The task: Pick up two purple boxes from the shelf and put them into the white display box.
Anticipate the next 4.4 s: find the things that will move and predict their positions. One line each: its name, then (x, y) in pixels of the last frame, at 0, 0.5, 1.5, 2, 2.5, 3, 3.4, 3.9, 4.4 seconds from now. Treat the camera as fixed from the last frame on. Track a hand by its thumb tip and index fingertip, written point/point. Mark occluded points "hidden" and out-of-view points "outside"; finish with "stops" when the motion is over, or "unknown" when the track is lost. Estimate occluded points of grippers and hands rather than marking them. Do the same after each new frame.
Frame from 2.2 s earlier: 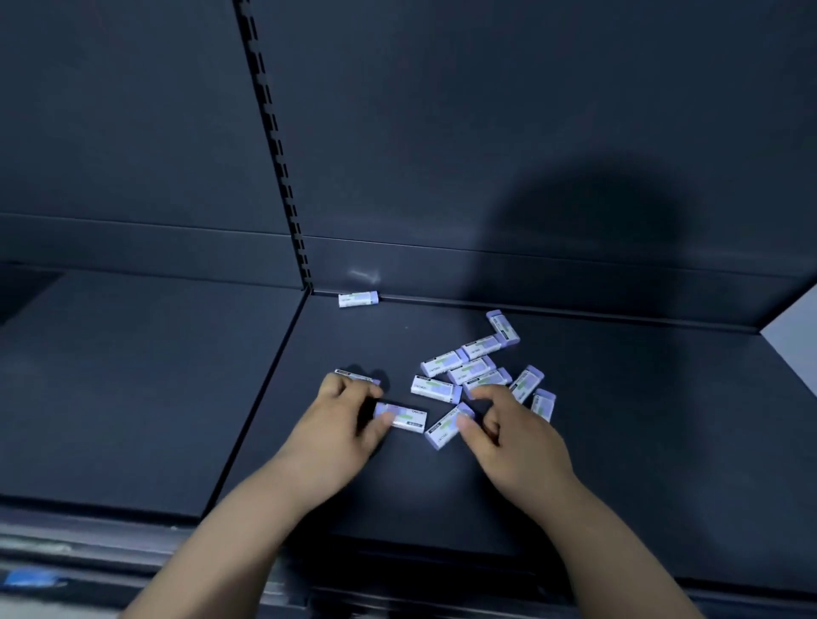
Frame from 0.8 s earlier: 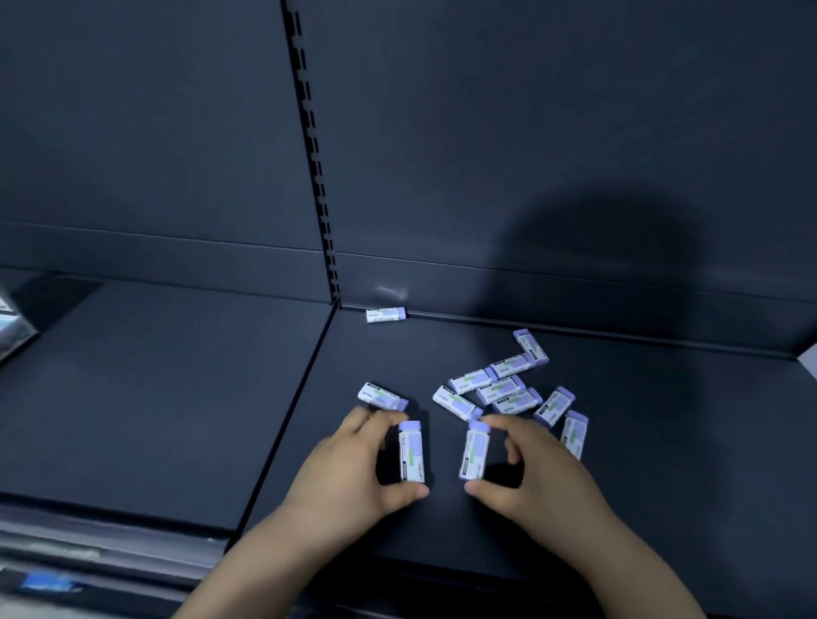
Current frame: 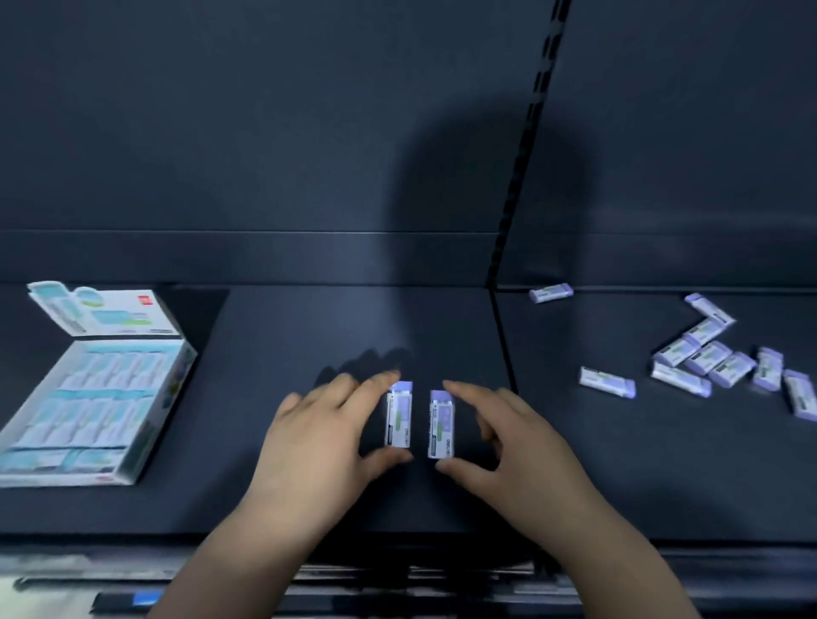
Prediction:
small purple and white box: (398, 415) (336, 428) (60, 371) (71, 376) stops
small purple and white box: (440, 424) (376, 433) (95, 369) (100, 371) stops
small purple and white box: (608, 383) (608, 383) (608, 383) (608, 383) (608, 383) (608, 383) (608, 383) (608, 383) (624, 388)
left hand: (408, 464)/(391, 381) (354, 467)/(328, 384) (51, 408)/(63, 329) (73, 402)/(108, 324) (320, 429)/(325, 333) (509, 469)/(488, 403) (523, 446)/(511, 384) (578, 407)/(567, 361) (628, 377)/(628, 332)
right hand: (436, 464)/(436, 375) (359, 486)/(353, 391) (47, 385)/(69, 288) (104, 393)/(132, 316) (325, 434)/(344, 348) (541, 474)/(554, 384) (576, 470)/(596, 401) (659, 411)/(664, 368) (687, 387)/(671, 361)

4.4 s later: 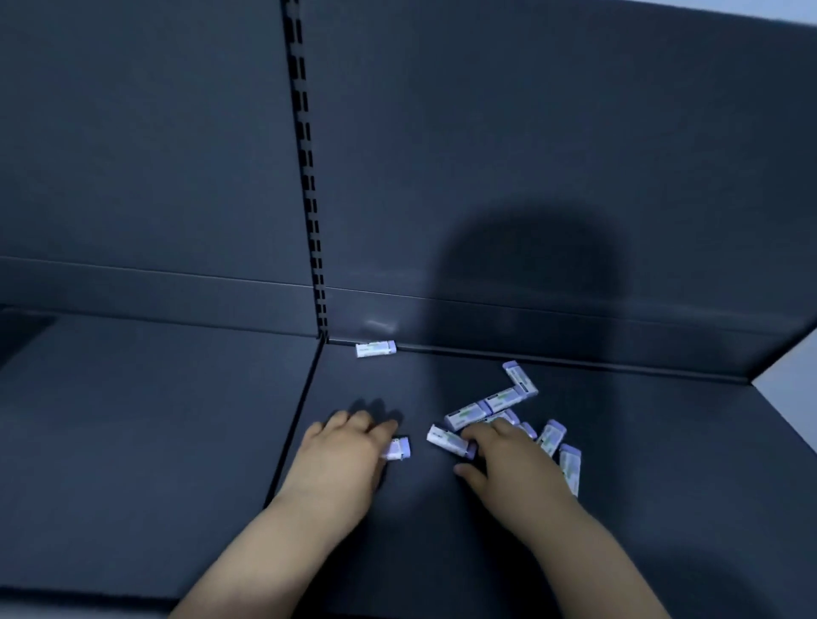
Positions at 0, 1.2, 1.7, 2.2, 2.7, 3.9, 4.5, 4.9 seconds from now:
small purple and white box: (393, 449) (362, 466) (181, 476) (99, 494) outside outside stops
small purple and white box: (451, 442) (389, 477) (197, 474) (128, 492) outside outside stops
left hand: (390, 438)/(405, 393) (375, 499)/(380, 424) (158, 541)/(176, 441) (61, 545)/(102, 451) outside outside (12, 489)/(34, 423) (70, 521)/(107, 456)
right hand: (454, 453)/(454, 426) (379, 511)/(376, 435) (147, 527)/(200, 431) (67, 549)/(113, 450) outside outside (33, 462)/(91, 385) (108, 540)/(173, 471)

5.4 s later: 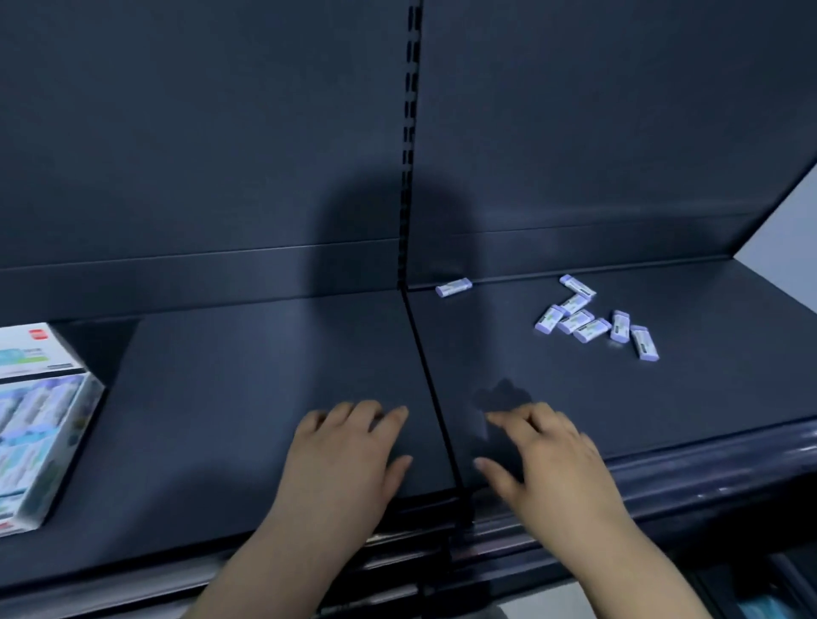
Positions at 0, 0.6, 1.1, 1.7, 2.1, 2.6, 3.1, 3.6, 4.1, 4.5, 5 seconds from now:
small purple and white box: (620, 327) (620, 327) (625, 325) (631, 330) (560, 350) (340, 431) (349, 422) (141, 433) outside outside outside
small purple and white box: (645, 342) (645, 342) (644, 338) (650, 330) (589, 346) (396, 427) (382, 411) (182, 421) outside outside outside
left hand: (396, 489)/(390, 436) (634, 349)/(625, 307) (618, 341)/(621, 291) (635, 342)/(621, 296) (570, 398)/(551, 333) (347, 500)/(326, 414) (356, 478)/(336, 397) (143, 498)/(122, 403) outside outside (58, 431)/(92, 388)
right hand: (476, 482)/(488, 433) (657, 359)/(646, 314) (642, 355)/(630, 316) (649, 345)/(636, 303) (586, 373)/(572, 310) (381, 462)/(380, 377) (367, 451)/(361, 364) (143, 466)/(154, 370) outside outside (67, 452)/(119, 357)

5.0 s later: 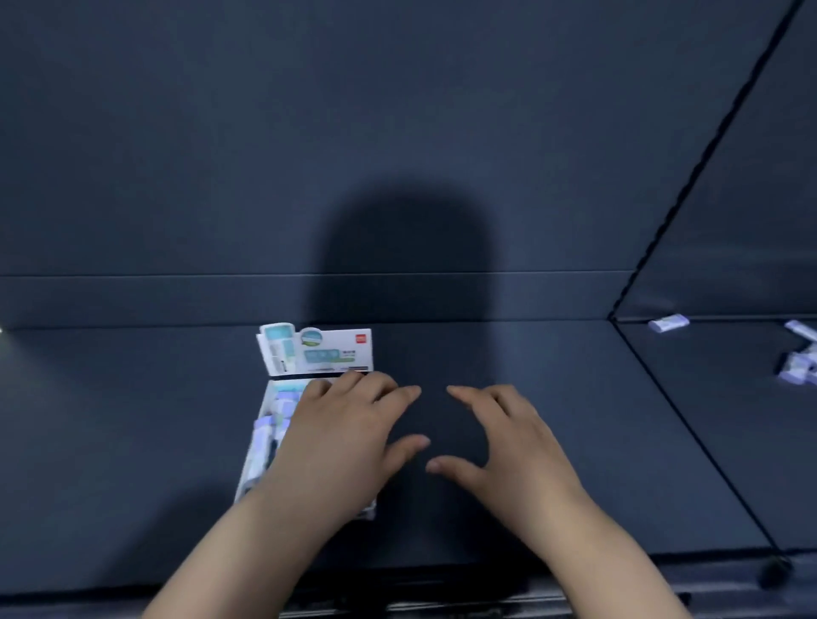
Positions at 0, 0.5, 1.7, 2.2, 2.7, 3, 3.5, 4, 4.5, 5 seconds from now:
small purple and white box: outside outside outside outside outside outside outside (700, 500) (591, 491) (430, 433)
small purple and white box: outside outside outside outside outside outside outside (777, 482) (651, 479) (513, 420)
left hand: (423, 437)/(411, 396) (668, 479)/(619, 441) outside/(805, 425) outside outside outside outside (732, 564)/(717, 464) (621, 557)/(590, 459) (459, 460)/(403, 405)
right hand: (421, 456)/(442, 371) (666, 473)/(652, 390) outside outside outside outside outside (803, 517)/(777, 431) (674, 513)/(641, 424) (525, 453)/(499, 371)

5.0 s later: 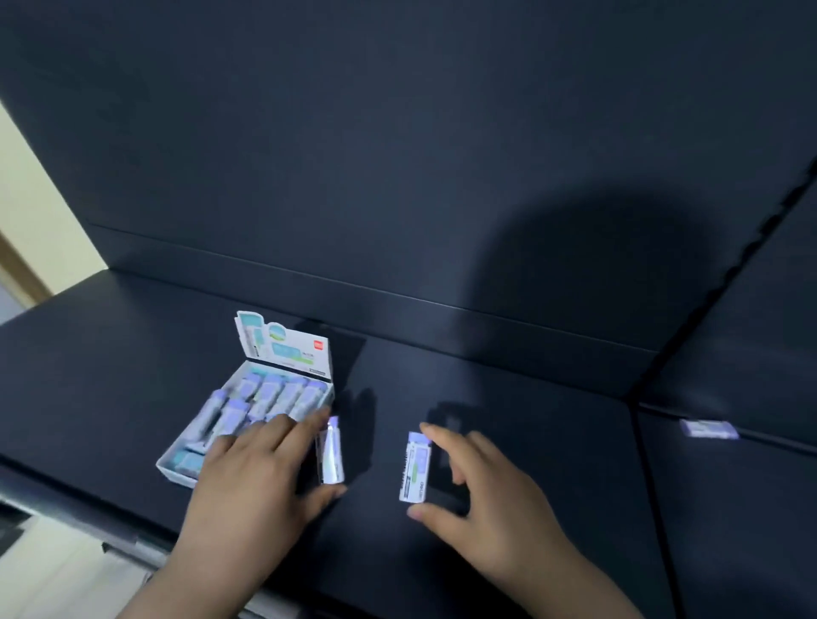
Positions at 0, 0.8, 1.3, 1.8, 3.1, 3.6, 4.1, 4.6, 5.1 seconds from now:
small purple and white box: (331, 451) (238, 425) stops
small purple and white box: (415, 467) (258, 429) stops
left hand: (341, 485)/(320, 415) (226, 412)/(251, 336) (319, 479)/(342, 440) outside/(631, 544) outside outside outside outside outside
right hand: (401, 505)/(410, 412) (239, 420)/(295, 328) (315, 483)/(361, 417) outside/(673, 595) outside outside outside outside outside

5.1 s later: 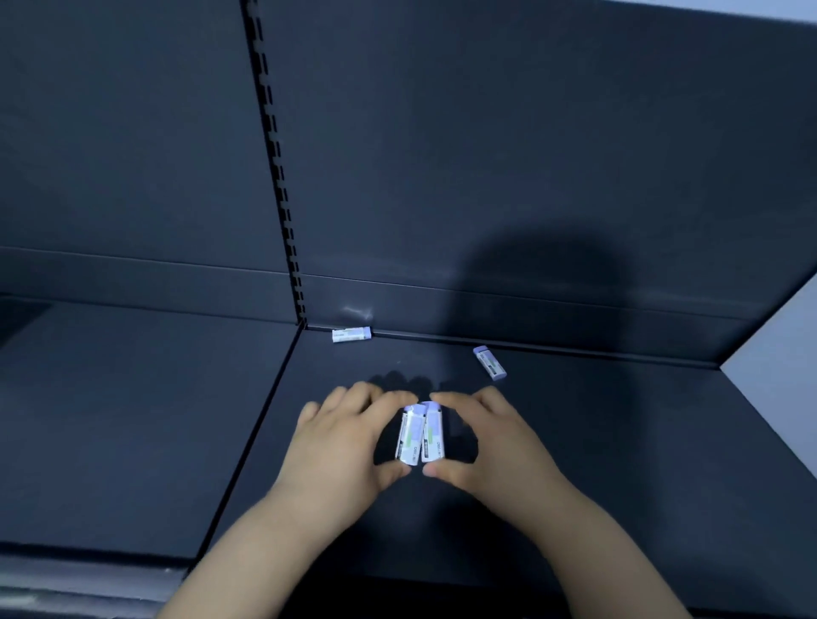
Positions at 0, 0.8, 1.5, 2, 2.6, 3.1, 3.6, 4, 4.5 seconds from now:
small purple and white box: (410, 434) (87, 469) outside outside outside outside outside outside hidden
small purple and white box: (433, 431) (111, 467) outside outside outside outside outside outside hidden
left hand: (411, 479)/(418, 399) (72, 520)/(83, 427) outside outside outside outside (79, 481)/(110, 452) (82, 482)/(122, 452) (180, 515)/(211, 475)
right hand: (421, 466)/(424, 387) (60, 513)/(102, 418) outside outside outside outside/(30, 354) (113, 457)/(165, 401) (134, 478)/(192, 444) (231, 508)/(285, 486)

